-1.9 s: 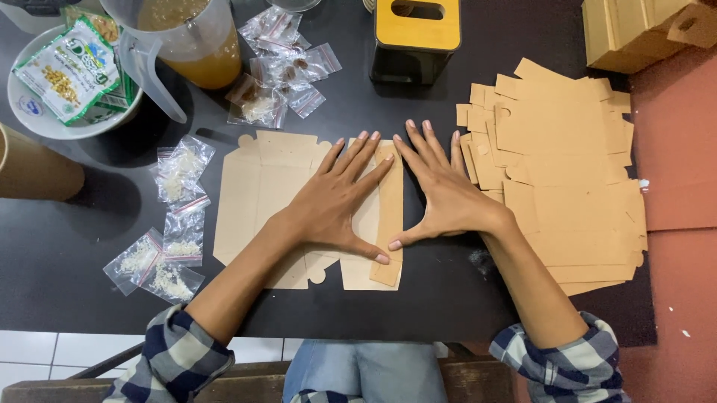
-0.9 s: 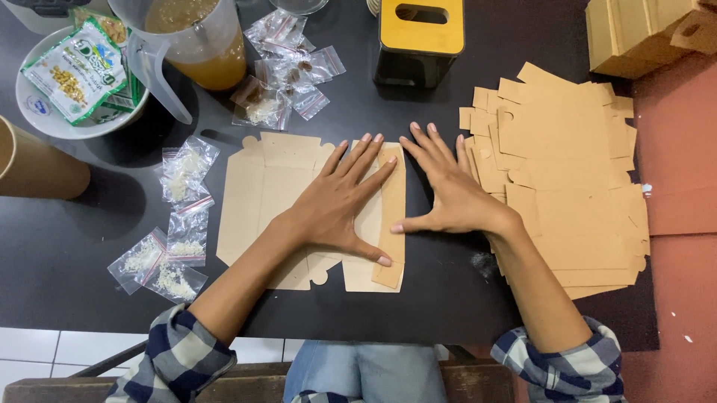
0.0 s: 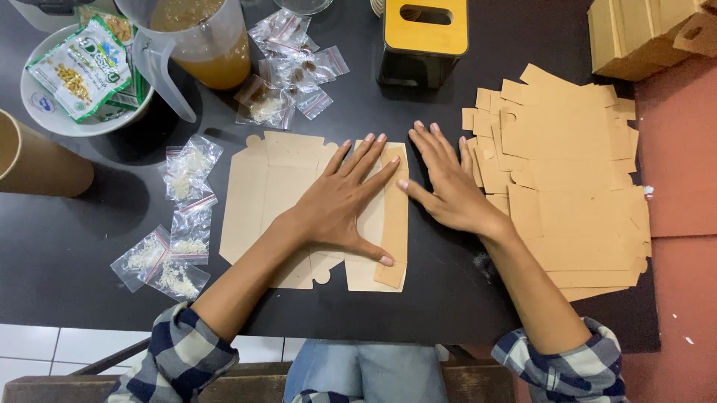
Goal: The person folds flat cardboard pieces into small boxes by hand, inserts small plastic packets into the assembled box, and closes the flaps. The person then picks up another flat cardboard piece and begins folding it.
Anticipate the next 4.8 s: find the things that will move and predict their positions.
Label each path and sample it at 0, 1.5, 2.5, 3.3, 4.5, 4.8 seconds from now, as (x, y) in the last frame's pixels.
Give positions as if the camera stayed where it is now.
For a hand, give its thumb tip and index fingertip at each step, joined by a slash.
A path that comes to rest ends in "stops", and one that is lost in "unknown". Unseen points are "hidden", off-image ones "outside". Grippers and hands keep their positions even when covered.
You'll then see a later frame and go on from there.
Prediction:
flat brown cardboard box blank: (316, 210) (315, 213) (380, 210) (370, 201) (344, 193) (344, 193)
left hand: (392, 271)/(404, 158) (394, 273)/(392, 136) (380, 256)/(423, 221) (274, 110)/(296, 61) (393, 215)/(395, 161) (393, 215)/(394, 161)
right hand: (402, 187)/(409, 134) (391, 189)/(409, 140) (527, 168)/(513, 159) (474, 191)/(464, 207) (443, 165)/(445, 162) (454, 164)/(450, 166)

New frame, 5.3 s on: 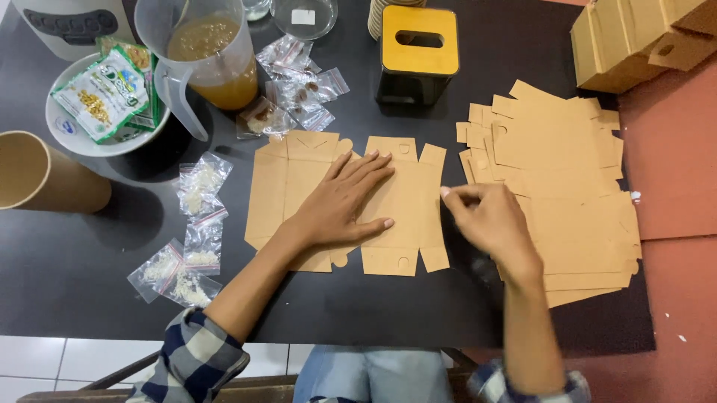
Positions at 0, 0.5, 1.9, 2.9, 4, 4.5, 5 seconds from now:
left hand: (395, 226)/(395, 174) (392, 219)/(393, 170) (404, 247)/(406, 182) stops
right hand: (445, 198)/(444, 197) (426, 264)/(443, 245) (411, 244)/(418, 140) (410, 172)/(421, 136) (408, 209)/(422, 132) (413, 171)/(427, 132) (410, 208)/(425, 135)

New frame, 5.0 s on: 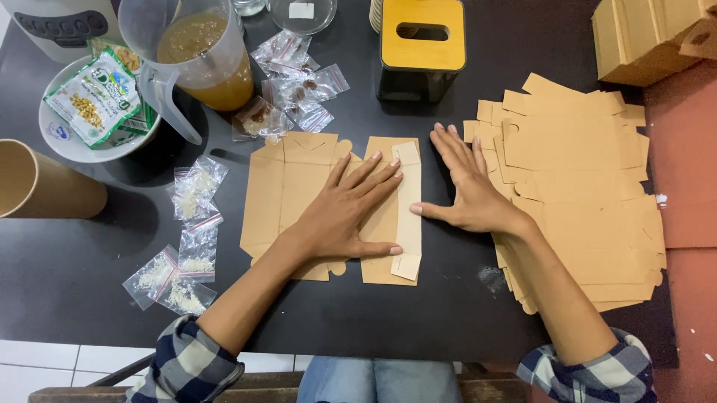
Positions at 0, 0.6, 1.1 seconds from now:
right hand: (412, 214)/(428, 136) (412, 248)/(421, 143) (412, 196)/(425, 140)

